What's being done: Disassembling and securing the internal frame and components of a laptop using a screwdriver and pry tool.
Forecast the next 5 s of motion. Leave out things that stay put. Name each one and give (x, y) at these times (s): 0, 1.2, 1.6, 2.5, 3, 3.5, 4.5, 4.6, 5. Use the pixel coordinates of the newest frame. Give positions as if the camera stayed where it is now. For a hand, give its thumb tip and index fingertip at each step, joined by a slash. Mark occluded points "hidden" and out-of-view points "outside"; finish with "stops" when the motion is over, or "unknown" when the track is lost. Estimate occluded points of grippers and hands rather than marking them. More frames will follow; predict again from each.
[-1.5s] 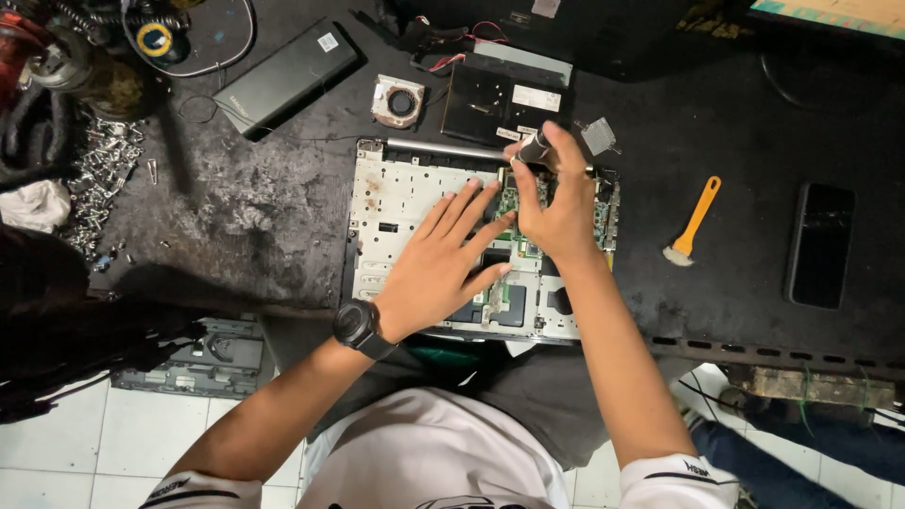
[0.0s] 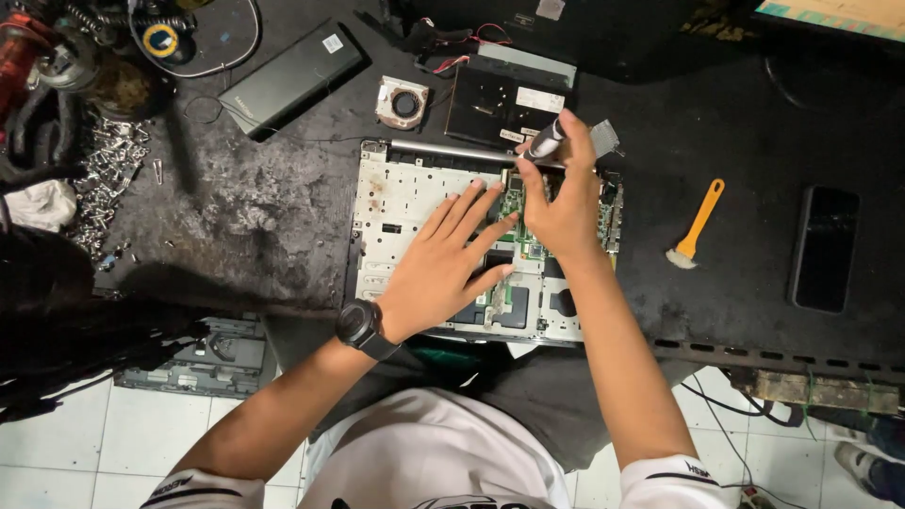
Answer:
black and white screwdriver: (543, 141) (612, 125) (639, 124) (679, 123) (672, 256) (663, 269) (792, 176) (805, 150) (782, 150)
green motherboard with black backing: (557, 215) (557, 215) (557, 215) (557, 215) (557, 215) (557, 215) (622, 163) (649, 131) (675, 103)
left hand: (514, 266)/(515, 217) (539, 171)/(532, 160) (537, 106)/(538, 106) (511, 261)/(489, 204) (511, 257)/(493, 209) (515, 263)/(511, 198) (519, 272)/(521, 206) (518, 271)/(523, 209) (517, 269)/(523, 215)
right hand: (526, 159)/(572, 111) (573, 135)/(656, 92) (596, 128)/(690, 102) (642, 128)/(716, 95) (625, 276)/(629, 253) (588, 291)/(621, 263) (740, 177)/(720, 187) (745, 155)/(733, 171) (747, 149)/(733, 169)

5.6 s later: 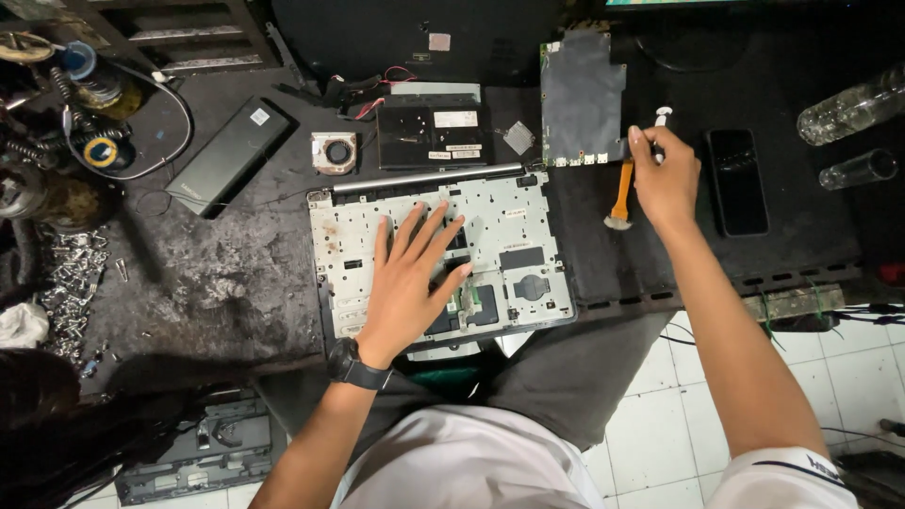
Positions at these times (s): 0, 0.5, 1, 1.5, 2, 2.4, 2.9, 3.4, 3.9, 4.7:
black and white screwdriver: (660, 127) (662, 140) (603, 197) (571, 215) (571, 215) (571, 215) (571, 215) (597, 121) (582, 133) (570, 141)
green motherboard with black backing: (583, 100) (580, 119) (569, 98) stops
right hand: (635, 132)/(630, 148) (628, 150)/(631, 150) (596, 232)/(580, 212) (676, 202)/(670, 192) (570, 242)/(564, 226) (573, 245)/(594, 245) (578, 235)/(580, 245) (578, 138)/(600, 121) (569, 148)/(623, 110) (545, 157)/(595, 125)

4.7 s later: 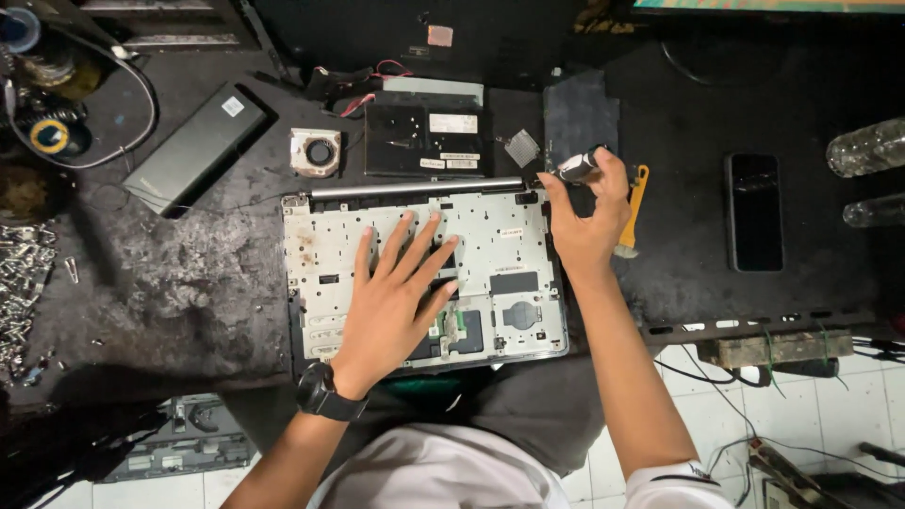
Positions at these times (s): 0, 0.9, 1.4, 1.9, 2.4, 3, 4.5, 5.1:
black and white screwdriver: (577, 165) (575, 169) (587, 165) (584, 163) (583, 165) (590, 162) (626, 157) (629, 158)
left hand: (455, 284)/(459, 242) (456, 286)/(458, 244) (456, 284)/(458, 242) (453, 284)/(456, 244) (455, 285)/(455, 244) (453, 284)/(456, 244) (554, 198)/(545, 196) (447, 125)/(433, 101)
right hand: (548, 176)/(606, 148) (557, 180)/(600, 150) (546, 174)/(620, 150) (548, 171)/(627, 143) (556, 174)/(626, 143) (550, 170)/(634, 143) (609, 158)/(674, 128) (613, 157)/(679, 134)

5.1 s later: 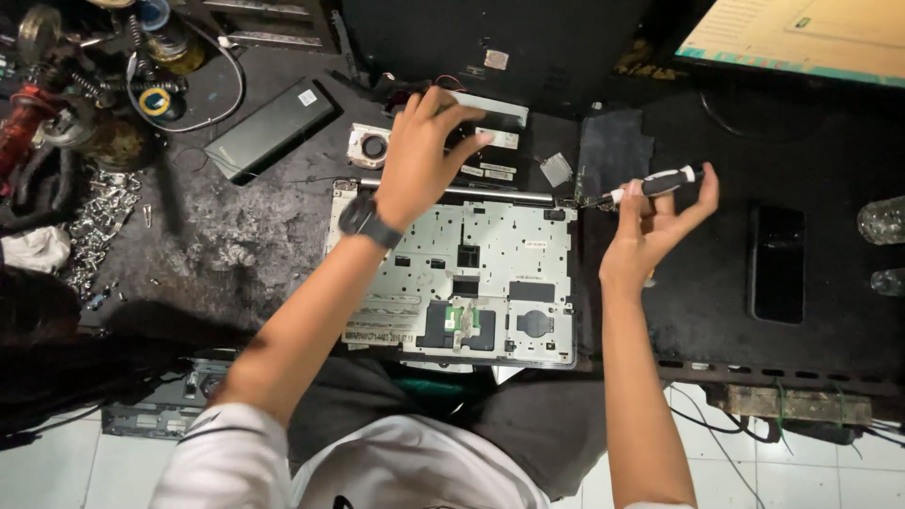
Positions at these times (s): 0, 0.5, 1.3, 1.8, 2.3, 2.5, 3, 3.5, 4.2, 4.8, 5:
black and white screwdriver: (653, 185) (547, 158) (360, 141) (348, 161) (367, 159) (348, 160) (340, 159) (339, 157) (350, 157) (344, 153) (344, 151)
left hand: (490, 135)/(480, 114) (411, 296)/(400, 238) (406, 286)/(398, 241) (408, 288)/(397, 245) stops
right hand: (638, 184)/(704, 171) (527, 164)/(586, 137) (335, 170)/(375, 108) (332, 185)/(351, 138) (354, 181)/(378, 136) (343, 183)/(352, 146) (335, 176)/(338, 134) (338, 179)/(343, 127) (333, 187)/(359, 127) (336, 177)/(352, 122) (337, 173)/(352, 116)

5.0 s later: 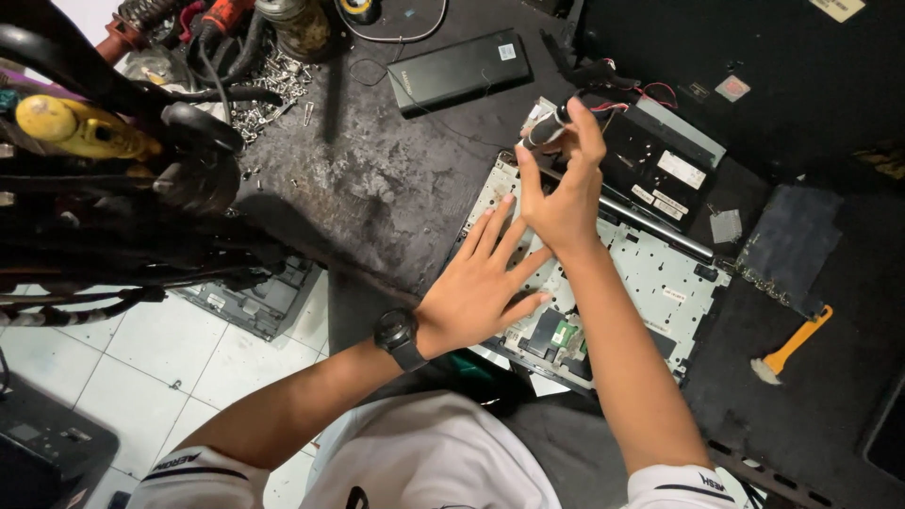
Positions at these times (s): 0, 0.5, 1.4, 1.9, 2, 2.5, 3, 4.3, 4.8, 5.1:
black and white screwdriver: (544, 130) (548, 126) (559, 121) (555, 122) (553, 123) (548, 123) (549, 124) (594, 112) (682, 182) (813, 247)
left hand: (552, 295)/(548, 250) (550, 295)/(555, 246) (551, 294)/(558, 243) (550, 295)/(554, 244) (550, 295)/(553, 245) (552, 295)/(552, 246) (550, 296)/(549, 248) (549, 296)/(553, 246) (577, 248)/(579, 209) (639, 254)/(650, 248)
right hand: (519, 146)/(580, 99) (512, 146)/(583, 95) (521, 140)/(591, 90) (521, 142)/(599, 89) (518, 141)/(595, 89) (521, 146)/(584, 97) (527, 145)/(589, 91) (560, 124)/(660, 74) (640, 195)/(773, 144) (748, 239)/outside

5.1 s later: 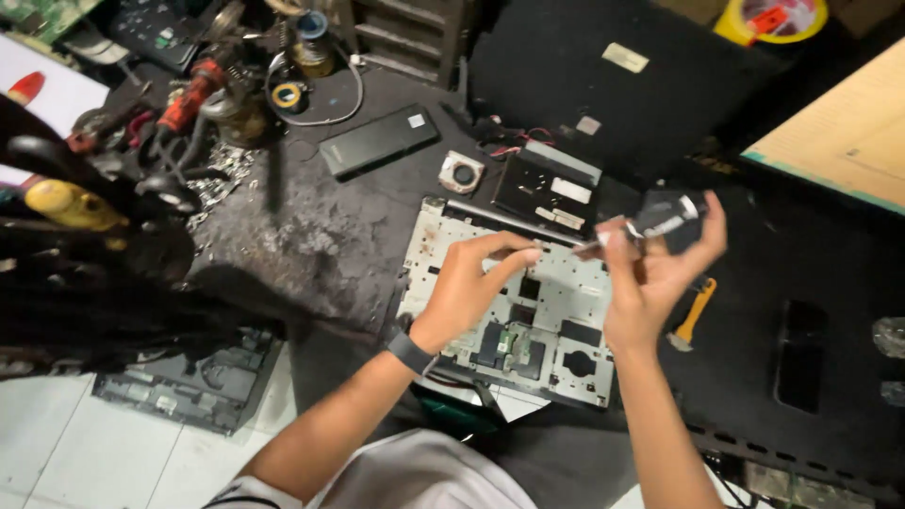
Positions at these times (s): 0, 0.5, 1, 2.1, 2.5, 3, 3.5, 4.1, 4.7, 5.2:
black and white screwdriver: (653, 225) (697, 322) (696, 318) (695, 316) (694, 317) (716, 305) (729, 404) (663, 406) (642, 371) (634, 375)
left hand: (537, 253)/(545, 248) (551, 187)/(554, 183) (543, 334)/(550, 288) (535, 358)/(548, 310) (530, 363)/(543, 317) (528, 364)/(537, 314) (526, 364)/(536, 315) (364, 365)/(368, 371) (379, 378)/(386, 343) (354, 364)/(351, 375)
right hand: (611, 228)/(713, 200) (675, 315)/(752, 318) (675, 310)/(749, 309) (674, 312)/(746, 307) (673, 312)/(746, 312) (697, 305)/(762, 297) (724, 398)/(741, 375) (649, 412)/(669, 384) (633, 380)/(653, 359) (682, 322)/(701, 343)

